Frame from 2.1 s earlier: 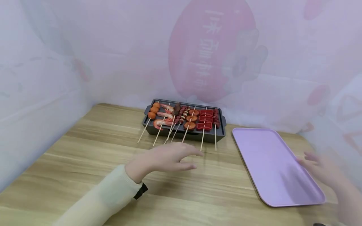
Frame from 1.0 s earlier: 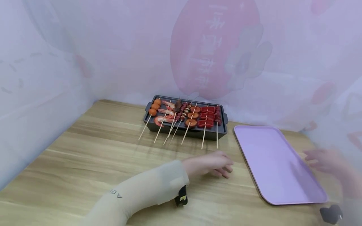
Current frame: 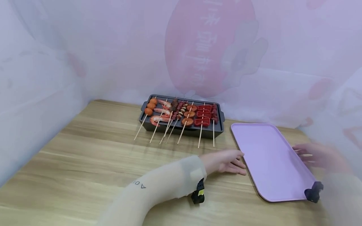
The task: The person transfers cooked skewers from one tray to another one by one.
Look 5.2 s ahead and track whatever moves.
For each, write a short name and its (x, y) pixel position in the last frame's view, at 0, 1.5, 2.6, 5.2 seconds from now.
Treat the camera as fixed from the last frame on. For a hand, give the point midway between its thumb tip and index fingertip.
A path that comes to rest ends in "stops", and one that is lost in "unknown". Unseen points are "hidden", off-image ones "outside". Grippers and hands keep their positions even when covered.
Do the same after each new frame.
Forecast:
purple tray: (270, 159) (274, 174) (261, 179) (256, 182)
left hand: (239, 157) (249, 184) (253, 202) (206, 159)
right hand: (289, 149) (282, 155) (264, 154) unknown

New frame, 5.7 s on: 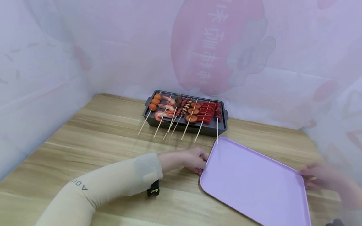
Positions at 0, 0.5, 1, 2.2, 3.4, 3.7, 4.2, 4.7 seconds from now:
purple tray: (255, 183) (248, 181) (235, 179) (202, 168) (185, 163) stops
left hand: (203, 167) (194, 166) (183, 166) (152, 160) (138, 145) (137, 141) (138, 140) (138, 144)
right hand: (293, 175) (282, 169) (267, 161) (234, 146) (225, 139) (227, 148) (225, 151) (231, 143)

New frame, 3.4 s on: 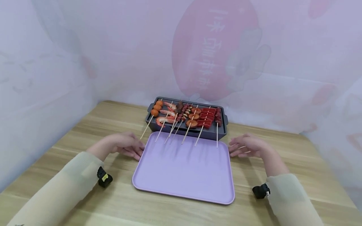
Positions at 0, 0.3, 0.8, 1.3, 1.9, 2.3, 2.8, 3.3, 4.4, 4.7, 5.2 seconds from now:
dark red meat skewer: (218, 120) (218, 120) (218, 120) (218, 120) (218, 120) (218, 120) (218, 120) (220, 119) (222, 119) (226, 115) (227, 112)
right hand: (225, 143) (227, 151) (225, 155) (230, 146) (232, 132) (214, 133) (214, 133) (216, 132) (215, 135) (218, 133) (219, 133)

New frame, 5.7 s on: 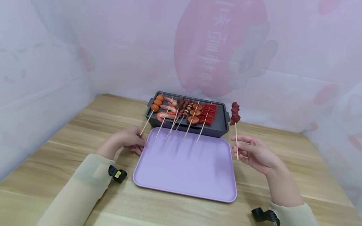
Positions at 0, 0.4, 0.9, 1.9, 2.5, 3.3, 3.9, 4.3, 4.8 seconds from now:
dark red meat skewer: (235, 118) (237, 127) (236, 142) (226, 157) (225, 157) stops
right hand: (228, 142) (231, 153) (233, 173) (225, 188) (223, 184) (222, 180) (230, 166) (231, 147) (213, 131)

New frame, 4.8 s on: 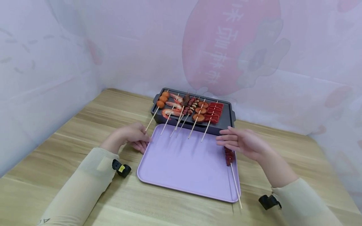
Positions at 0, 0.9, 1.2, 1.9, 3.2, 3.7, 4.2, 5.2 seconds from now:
red sausage skewer: (213, 114) (213, 114) (213, 114) (217, 118) (229, 133) (227, 142) (222, 150) (220, 158)
right hand: (219, 130) (200, 129) (200, 129) (205, 134) (218, 160) (217, 172) (216, 183) (218, 193)

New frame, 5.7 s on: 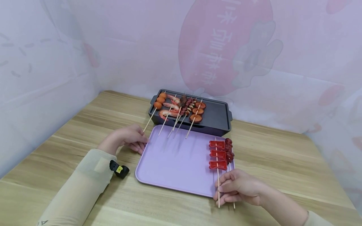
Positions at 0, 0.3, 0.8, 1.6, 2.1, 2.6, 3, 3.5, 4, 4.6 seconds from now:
orange round slice skewer: (197, 114) (197, 114) (197, 114) (197, 114) (197, 114) (197, 114) (197, 113) (202, 114) (210, 114) (214, 119)
right hand: (212, 188) (210, 188) (210, 187) (206, 149) (199, 128) (192, 120) (188, 122) (195, 125) (201, 124) (207, 131)

